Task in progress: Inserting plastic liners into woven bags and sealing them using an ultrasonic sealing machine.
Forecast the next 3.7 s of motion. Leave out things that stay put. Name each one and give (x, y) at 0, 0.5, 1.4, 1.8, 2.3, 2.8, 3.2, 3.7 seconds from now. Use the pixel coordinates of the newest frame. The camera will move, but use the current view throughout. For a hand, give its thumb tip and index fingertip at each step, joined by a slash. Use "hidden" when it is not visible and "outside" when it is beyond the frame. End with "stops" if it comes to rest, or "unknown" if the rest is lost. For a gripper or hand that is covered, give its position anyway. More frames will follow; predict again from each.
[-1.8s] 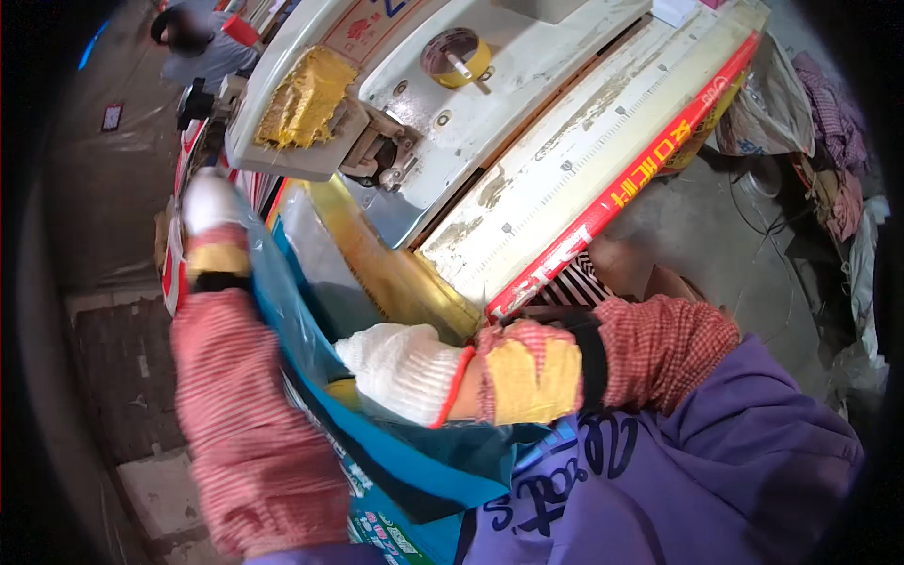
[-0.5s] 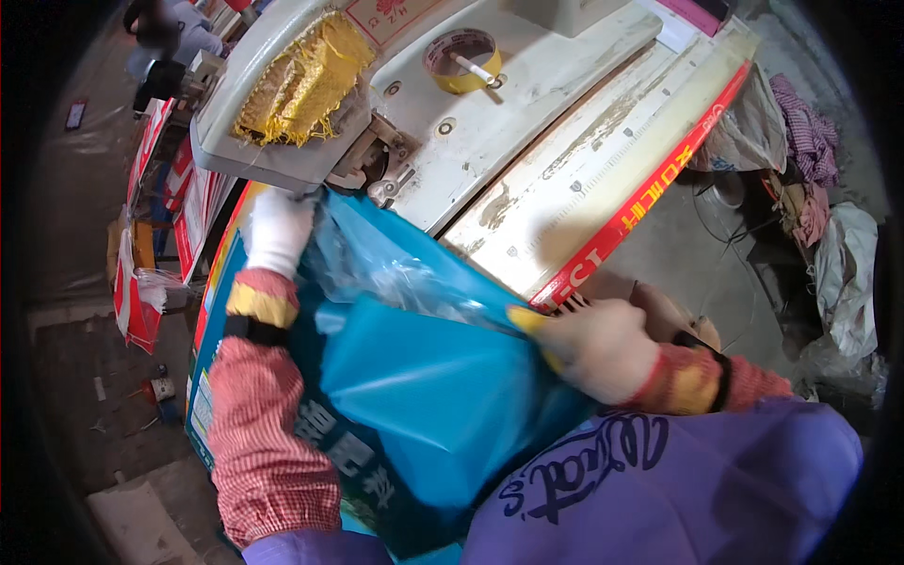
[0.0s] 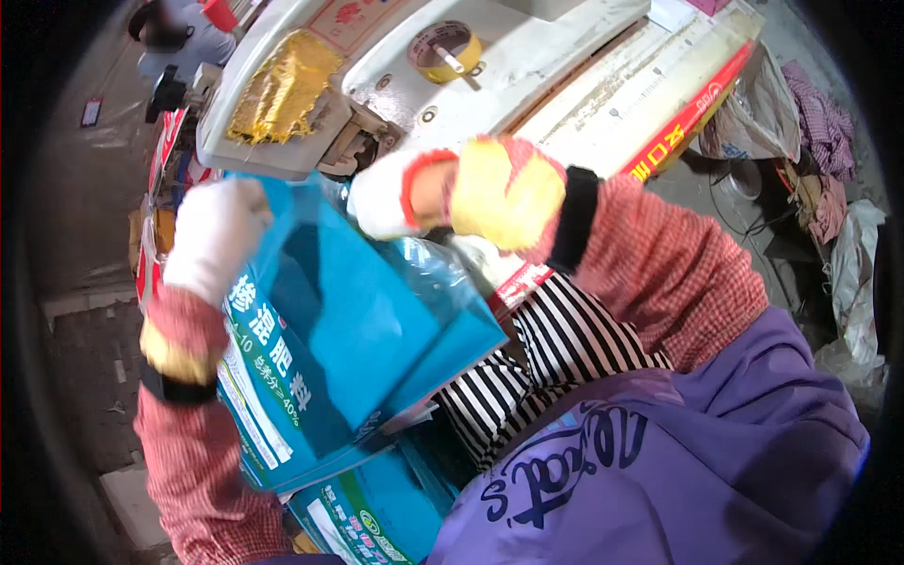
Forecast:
teal woven bag with clear liner: (332, 339) (324, 303) (311, 340) (315, 334) (302, 340) (309, 356) (314, 346) (278, 295)
left hand: (268, 199)/(262, 198) (450, 503)/(383, 465) (327, 333)/(329, 350) (409, 390)/(383, 368) (420, 521)/(351, 496) (477, 508)/(472, 507) (490, 503)/(480, 500) (329, 415)/(320, 418)
right hand: (398, 229)/(391, 225) (414, 266)/(416, 259) (403, 195)/(395, 204) (394, 229)/(392, 233) (372, 225)/(372, 221) (397, 347)/(386, 318) (393, 246)/(392, 228) (376, 267)/(379, 236)

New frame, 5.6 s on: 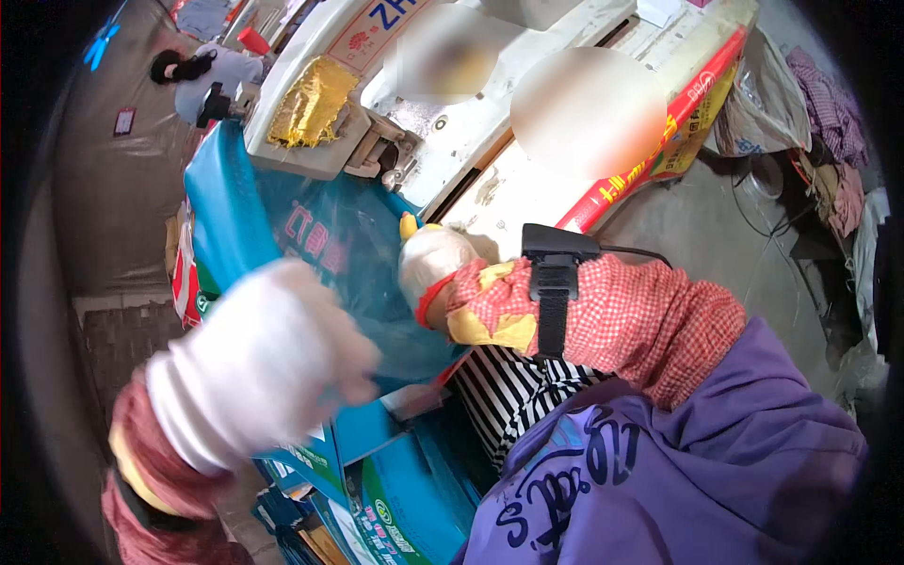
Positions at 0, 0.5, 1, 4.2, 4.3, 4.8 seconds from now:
teal woven bag with clear liner: (290, 240) (284, 235) (238, 285) (345, 407) (374, 382) (319, 438)
left hand: (364, 375)/(345, 351) (441, 264)/(433, 268) (329, 344)/(328, 342) (340, 300)/(315, 298) (345, 294)/(323, 293) (377, 521)/(340, 507)
right hand: (429, 303)/(422, 303) (424, 217)/(422, 212) (386, 232)/(370, 207) (487, 354)/(470, 353) (464, 389)/(438, 387) (384, 357)/(382, 355)

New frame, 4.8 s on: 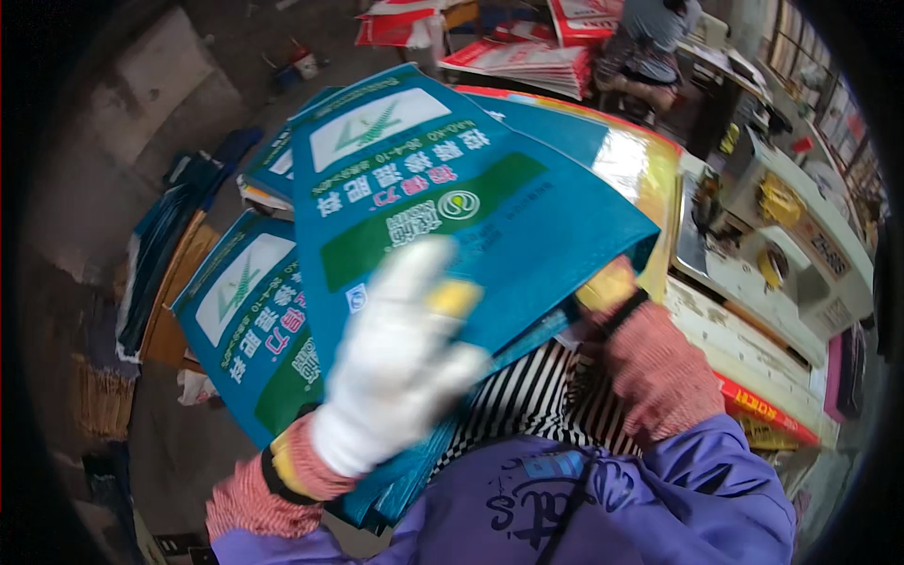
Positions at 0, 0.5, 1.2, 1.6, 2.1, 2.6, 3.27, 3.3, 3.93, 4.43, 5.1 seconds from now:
teal woven bag with clear liner: (438, 219) (415, 230) (301, 354) (317, 351) (307, 293) stops
teal woven bag with clear liner: (544, 130) (544, 130) (544, 130) (544, 130) (544, 130) (477, 169) (432, 170) (440, 167) (450, 174) (435, 199) (438, 240)
left hand: (460, 362)/(451, 301) (351, 352)/(369, 345) (331, 483)/(327, 494) (343, 475)/(344, 492) (410, 413)/(383, 402) (545, 256)/(538, 252) (548, 191)/(541, 191) (538, 178)/(534, 180) (490, 160)/(481, 160) (448, 312)/(459, 312) (584, 173)/(598, 168)
right hand: (568, 267)/(561, 262) (612, 236)/(604, 211) (460, 303)/(468, 296) (475, 300)/(482, 298) (509, 387)/(497, 363) (612, 257)/(600, 262) (550, 198)/(569, 200) (560, 199)/(579, 203) (469, 425)/(438, 397) (586, 137)/(545, 150) (472, 224)/(465, 202)

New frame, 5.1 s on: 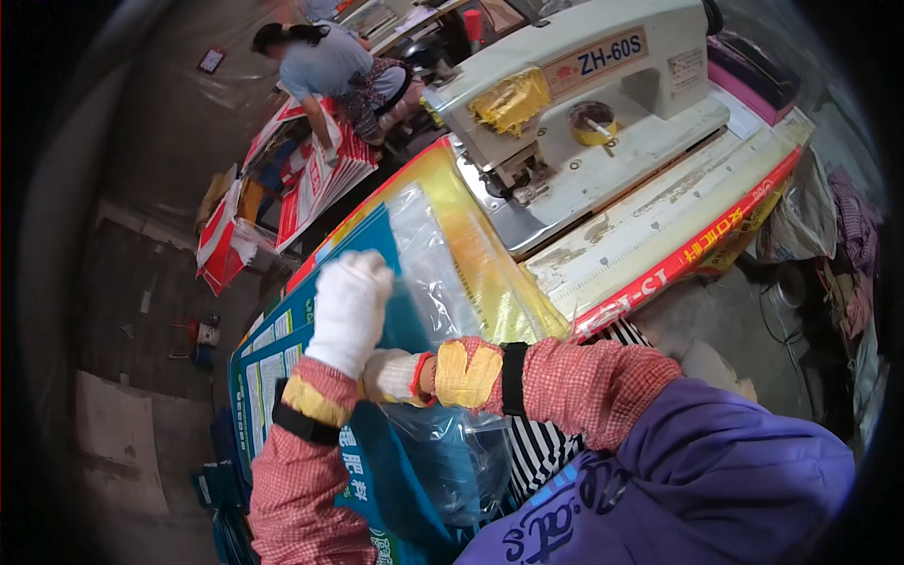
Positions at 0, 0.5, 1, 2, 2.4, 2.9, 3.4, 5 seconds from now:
teal woven bag with clear liner: (374, 417) (360, 436) (379, 379) (374, 379) (444, 406) (471, 395) (476, 387) (365, 301)
left hand: (384, 295)/(388, 279) (290, 247)/(288, 252) (317, 132)/(315, 134) (299, 132)/(305, 128) (441, 185)/(440, 183) (453, 194)/(461, 183) (476, 207)/(473, 207) (518, 477)/(498, 467)
right hand: (375, 393)/(358, 383) (360, 421)/(364, 400) (609, 379)/(609, 363) (501, 320)/(501, 312) (569, 341)/(566, 330) (640, 346)/(628, 332) (630, 352)/(636, 358) (533, 236)/(534, 236)

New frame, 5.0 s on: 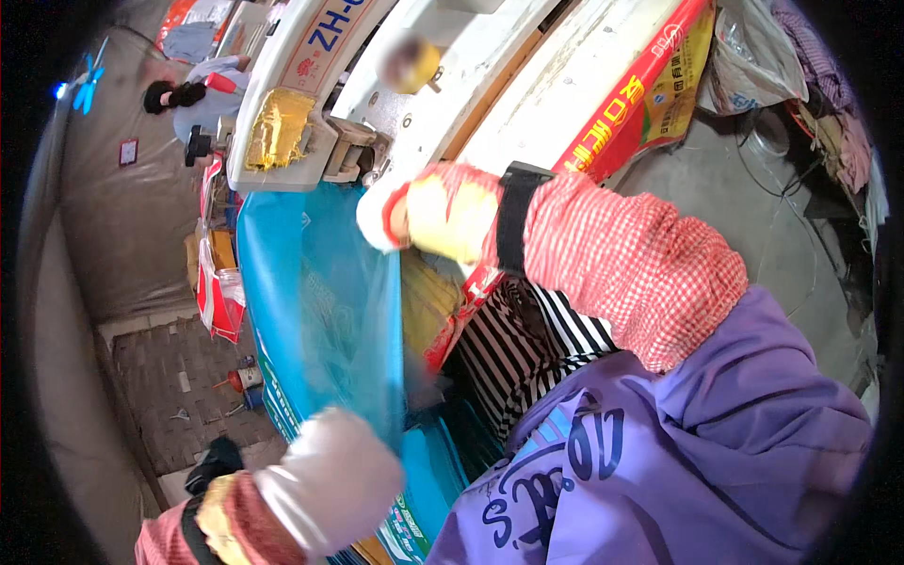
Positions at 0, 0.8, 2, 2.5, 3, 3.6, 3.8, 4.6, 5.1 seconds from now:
teal woven bag with clear liner: (325, 311) (333, 301) (294, 296) (282, 293) (287, 317) (305, 296) (274, 278) (250, 289) (282, 339)
left hand: (388, 480)/(365, 475) (500, 456)/(488, 446) (446, 418)/(432, 415) (411, 423)/(408, 399) (462, 418)/(442, 396) (368, 403)/(366, 402) (432, 317)/(423, 319) (236, 403)/(228, 402) (357, 371)/(326, 359)
right hand: (408, 209)/(410, 207) (410, 222)/(416, 215) (412, 208)/(422, 207) (390, 221)/(388, 237) unknown

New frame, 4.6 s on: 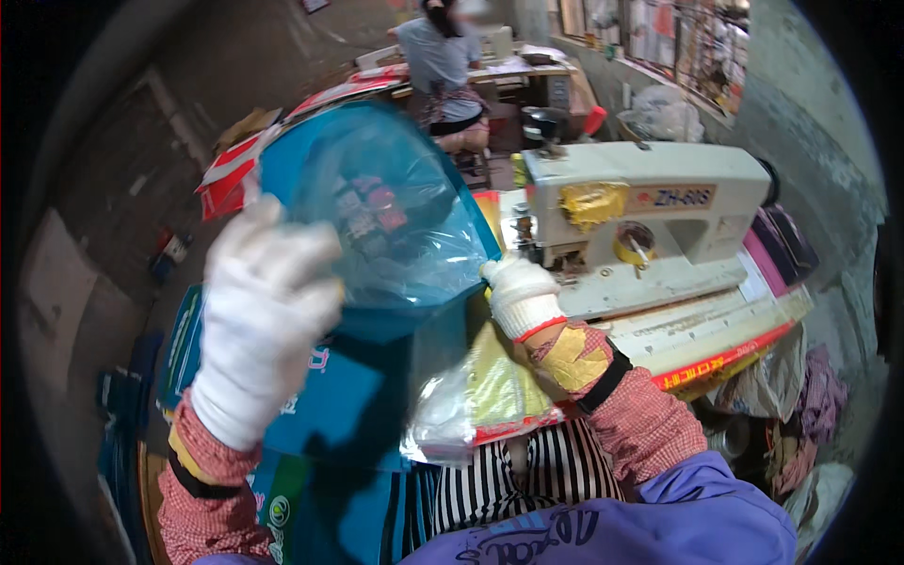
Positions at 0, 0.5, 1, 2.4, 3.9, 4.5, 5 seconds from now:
teal woven bag with clear liner: (360, 226) (351, 298) (337, 383) (367, 413) (304, 452) (284, 551) (302, 538)
left hand: (315, 313)/(321, 304) (361, 385)/(344, 348) (232, 457)/(239, 455) (501, 269)/(476, 269) (284, 552)/(303, 551) outside outside
right hand: (495, 288)/(492, 279) (529, 301)/(527, 282) (471, 449)/(451, 426) (467, 411)/(452, 427) (467, 346)/(454, 335) (351, 459)/(354, 452) (403, 448)/(389, 436)

